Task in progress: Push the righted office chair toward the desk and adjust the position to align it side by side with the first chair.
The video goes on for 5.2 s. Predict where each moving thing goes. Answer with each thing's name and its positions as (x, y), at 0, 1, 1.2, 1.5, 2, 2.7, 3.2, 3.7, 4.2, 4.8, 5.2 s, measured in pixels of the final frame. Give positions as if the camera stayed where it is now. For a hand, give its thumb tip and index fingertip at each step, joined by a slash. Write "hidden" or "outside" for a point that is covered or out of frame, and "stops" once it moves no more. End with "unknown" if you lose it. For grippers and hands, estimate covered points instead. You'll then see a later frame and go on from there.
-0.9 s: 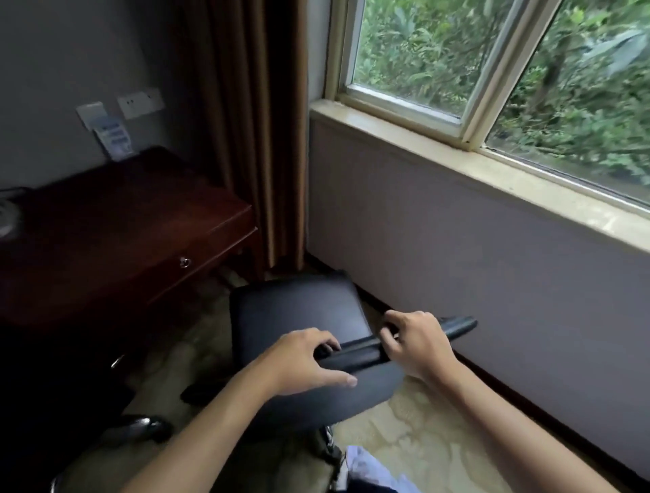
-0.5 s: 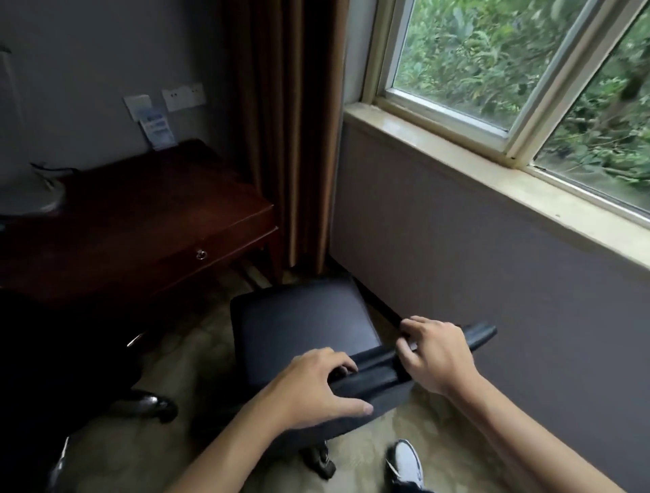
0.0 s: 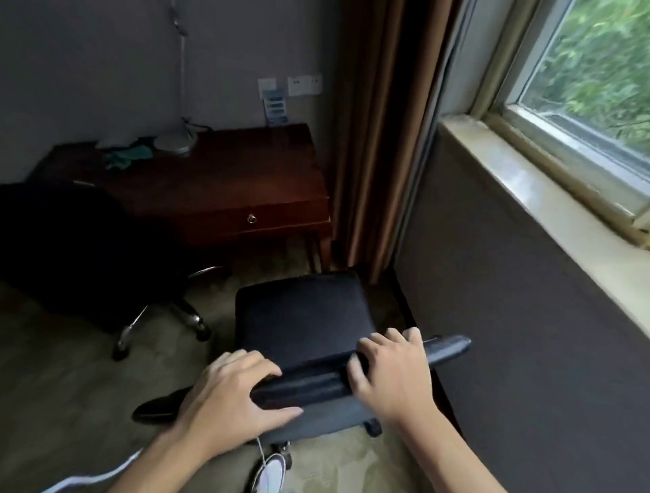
left hand: (301, 415)/(283, 386) (407, 355)/(369, 358) (416, 345)/(385, 353) (402, 323)/(371, 338) (340, 272)/(309, 281) (219, 252)/(185, 252) (217, 248)/(186, 247) (224, 281)/(191, 276) (209, 251)/(180, 244) (217, 222)/(188, 221) (220, 193)/(194, 193)
right hand: (354, 355)/(368, 371) (411, 288)/(427, 296) (417, 275)/(432, 285) (407, 251)/(418, 266) (357, 228)/(369, 235) (252, 226)/(268, 231) (262, 234)/(292, 224) (277, 269)/(307, 260) (259, 242)/(290, 235) (260, 211)/(288, 202) (260, 186)/(286, 179)

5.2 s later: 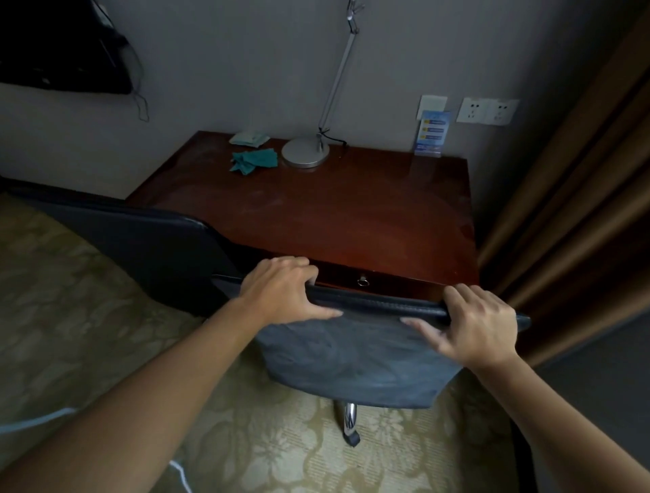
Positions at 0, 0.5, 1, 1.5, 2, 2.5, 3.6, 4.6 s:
left hand: (342, 311)/(305, 290) (326, 292)/(293, 270) (325, 250)/(292, 232) (338, 233)/(297, 219) (354, 289)/(309, 275) (344, 261)/(303, 247) (333, 245)/(297, 231) (331, 249)/(296, 234)
right hand: (407, 314)/(455, 316) (392, 301)/(438, 306) (387, 257)/(433, 262) (395, 232)/(441, 236) (414, 292)/(460, 293) (402, 268)/(445, 269) (386, 250)/(423, 254) (386, 255)/(425, 258)

